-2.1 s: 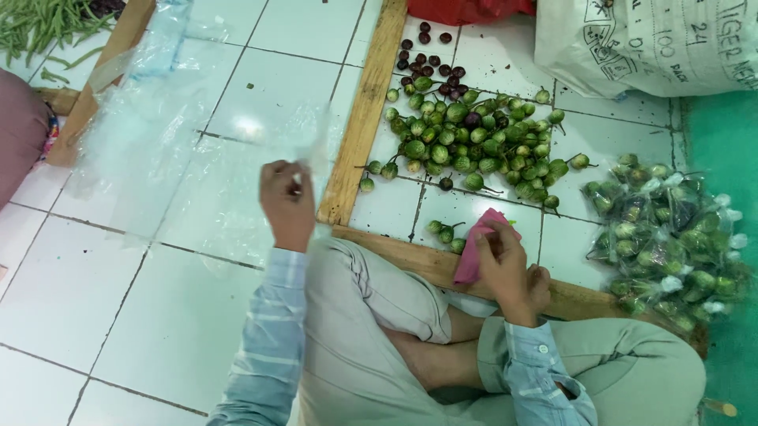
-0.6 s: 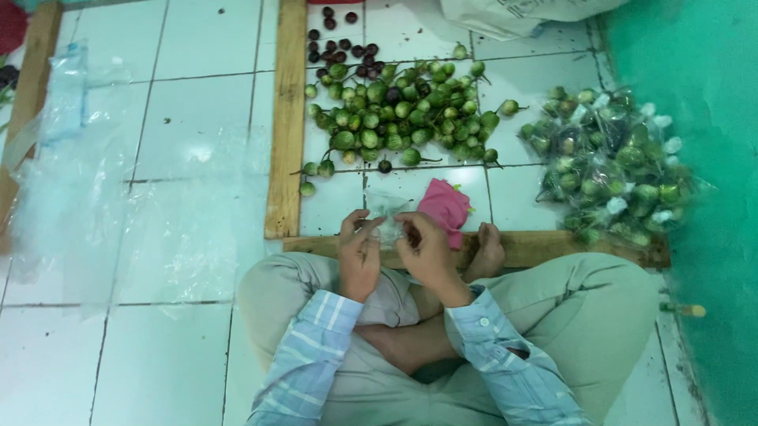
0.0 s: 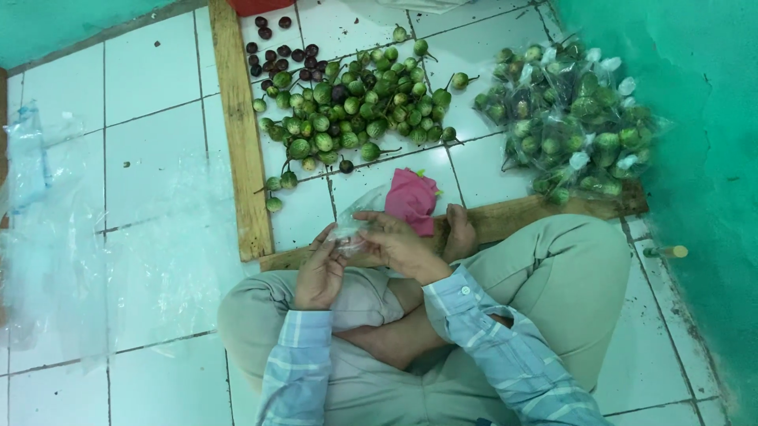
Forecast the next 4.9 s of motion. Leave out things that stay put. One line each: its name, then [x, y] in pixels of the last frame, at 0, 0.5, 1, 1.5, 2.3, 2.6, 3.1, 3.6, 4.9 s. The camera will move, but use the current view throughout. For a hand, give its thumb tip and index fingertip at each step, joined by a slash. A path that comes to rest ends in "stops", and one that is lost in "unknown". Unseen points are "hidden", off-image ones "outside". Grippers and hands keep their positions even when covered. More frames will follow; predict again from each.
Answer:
small clear plastic bag: [355, 225] [340, 209] [332, 203] [334, 203] [342, 215] [341, 215] [350, 213] [346, 215] [324, 224]
small round green eggplant: [375, 224] [375, 224] [375, 224] [374, 218] [339, 207] [341, 206] [352, 216] [341, 217] hidden
small round green eggplant: [361, 217] [361, 217] [361, 217] [361, 217] hidden hidden hidden hidden [323, 224]
left hand: [333, 239]/[334, 224] [319, 205]/[325, 195] [320, 205]/[322, 194] [321, 208]/[320, 196] [332, 208]/[335, 194] [331, 209]/[334, 194] [344, 212]/[344, 196] [324, 212]/[330, 201] [314, 213]/[320, 204]
right hand: [360, 232]/[354, 216] [359, 214]/[359, 189] [390, 231]/[378, 205] [378, 227]/[381, 213] [343, 217]/[343, 196] [347, 215]/[342, 190] [346, 218]/[350, 204] [356, 214]/[361, 210] [328, 225]/[325, 214]

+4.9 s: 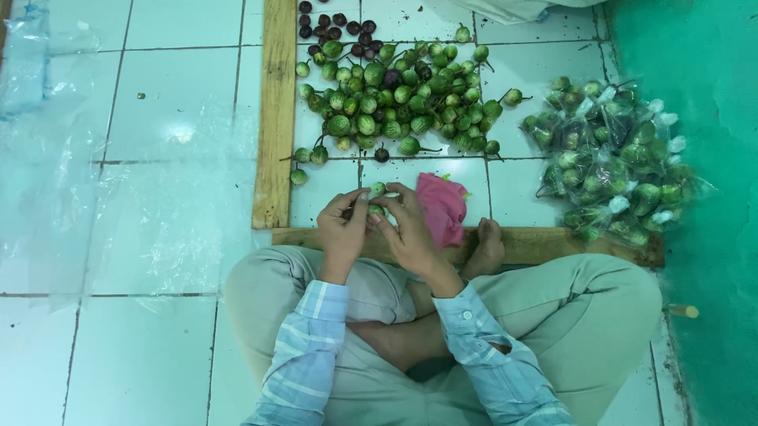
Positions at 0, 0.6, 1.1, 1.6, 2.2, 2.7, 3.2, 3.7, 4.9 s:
small clear plastic bag: [370, 211] [360, 206] [360, 207] [355, 213] [368, 216] [383, 220] [384, 227] [406, 243] [453, 319]
left hand: [361, 197]/[369, 189] [345, 189]/[351, 184] [341, 190]/[349, 186] [338, 192]/[344, 186] [358, 201]/[364, 194] [368, 214]/[373, 200] [407, 241]/[391, 202] [404, 239]/[402, 251] [432, 284]/[436, 285]
right hand: [376, 214]/[373, 201] [399, 197]/[401, 191] [385, 201]/[378, 193] [357, 205]/[366, 181] [366, 214]/[369, 198] [404, 208]/[398, 190] [403, 210]/[387, 198] [422, 236]/[413, 230] [429, 270]/[424, 268]

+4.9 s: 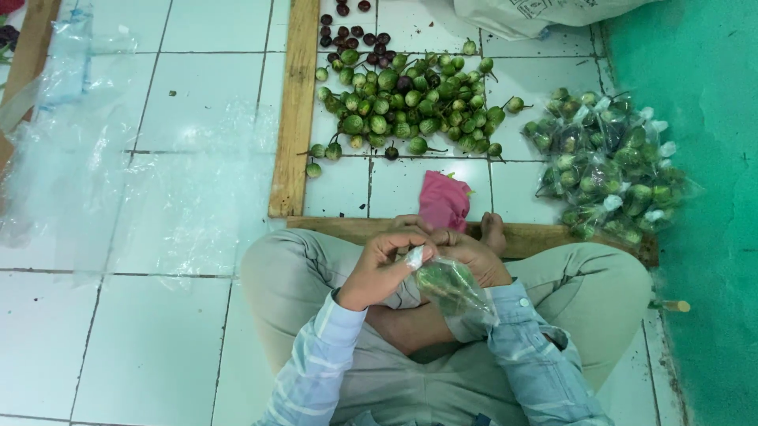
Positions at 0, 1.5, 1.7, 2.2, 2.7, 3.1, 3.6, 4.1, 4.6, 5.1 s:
small clear plastic bag: [450, 288] [490, 387] [500, 356] [441, 260] [463, 214] [656, 139] [671, 152] stops
left hand: [432, 251]/[436, 252] [492, 354]/[496, 339] [494, 335]/[493, 329] [440, 247]/[444, 249] [448, 204]/[439, 194] [457, 213]/[452, 207] [459, 221]/[452, 229] [431, 221]/[433, 214] [430, 203]/[435, 200] [426, 198]/[437, 213]
right hand: [430, 252]/[425, 250] [497, 359]/[495, 345] [509, 339]/[508, 324] [439, 269]/[442, 243] [474, 198]/[474, 203] [678, 128]/[680, 133] [620, 110]/[636, 99] [434, 224]/[429, 206] [428, 185]/[438, 186] [454, 193]/[458, 180]

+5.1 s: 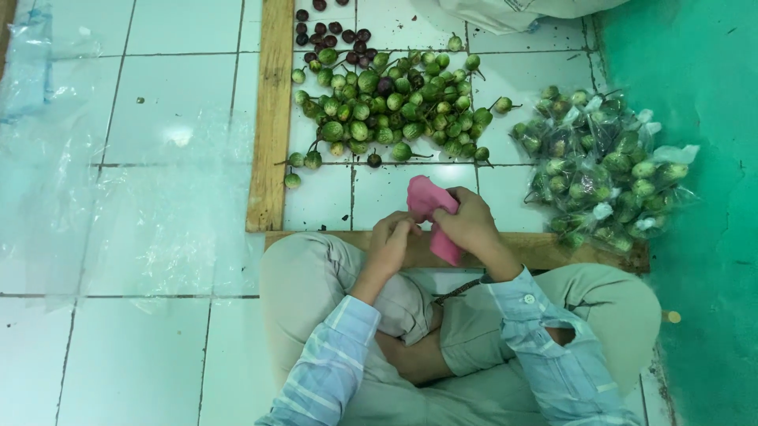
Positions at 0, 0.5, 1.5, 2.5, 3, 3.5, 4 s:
pink cloth: [435, 213] [427, 251] [431, 208] [435, 212] [420, 196] [427, 203] [428, 218]
green eggplant with long stem: [402, 151] [401, 153] hidden [420, 201] [418, 201] [416, 202] hidden
left hand: [409, 220]/[421, 235] [404, 181]/[403, 158] [431, 211]/[434, 194] [422, 206]/[422, 194] [407, 199]/[410, 196] [411, 197]/[416, 194] [426, 212]/[416, 194]
right hand: [438, 213]/[443, 196] [433, 234]/[435, 229] [423, 186]/[428, 200] [432, 174]/[438, 204] [407, 208]/[420, 171] [426, 186]/[429, 188] [419, 201]/[428, 205]

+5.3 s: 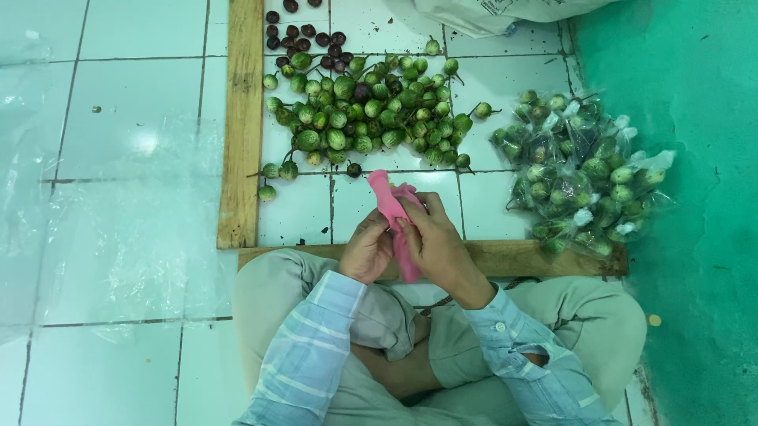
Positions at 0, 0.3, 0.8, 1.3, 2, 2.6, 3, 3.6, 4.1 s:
pink cloth: [396, 219] [414, 216] [409, 221] [409, 216] [425, 212] [406, 223] [416, 207] [448, 197] [399, 222]
green eggplant with long stem: hidden [403, 205] hidden hidden [402, 207] [395, 207] [401, 212] [410, 219] hidden
left hand: [391, 213]/[396, 203] [397, 213]/[401, 196] [401, 209]/[403, 194] [404, 210]/[407, 193] [401, 204]/[405, 193] [388, 204]/[397, 201] [415, 223]/[412, 211] [406, 213]/[411, 209] [382, 203]/[389, 207]
right hand: [399, 216]/[393, 195] [436, 195]/[424, 201] [407, 208]/[411, 207] [412, 194]/[413, 183] [439, 188]/[431, 198] [407, 199]/[415, 209] [397, 214]/[409, 196] [452, 175]/[459, 157] [389, 218]/[401, 200]

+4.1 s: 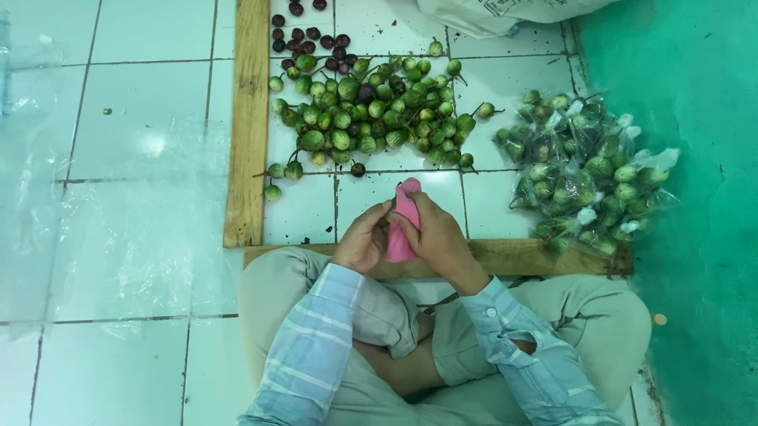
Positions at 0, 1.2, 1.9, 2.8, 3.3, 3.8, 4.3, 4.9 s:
pink cloth: [404, 220] [419, 212] [420, 225] [513, 154] [506, 138] [462, 162] [427, 190] [418, 187]
left hand: [387, 202]/[394, 206] [411, 223]/[406, 207] [429, 202]/[416, 187] [476, 140]/[489, 128] [459, 169]/[464, 152] [441, 185]/[437, 172] [415, 203]/[420, 195] [413, 180]/[418, 180]
right hand: [395, 216]/[406, 198] [415, 198]/[417, 207] [418, 209]/[418, 214] [533, 136]/[518, 134] [512, 127]/[502, 127] [471, 154]/[466, 154] [428, 176]/[431, 183] [417, 184]/[415, 170]

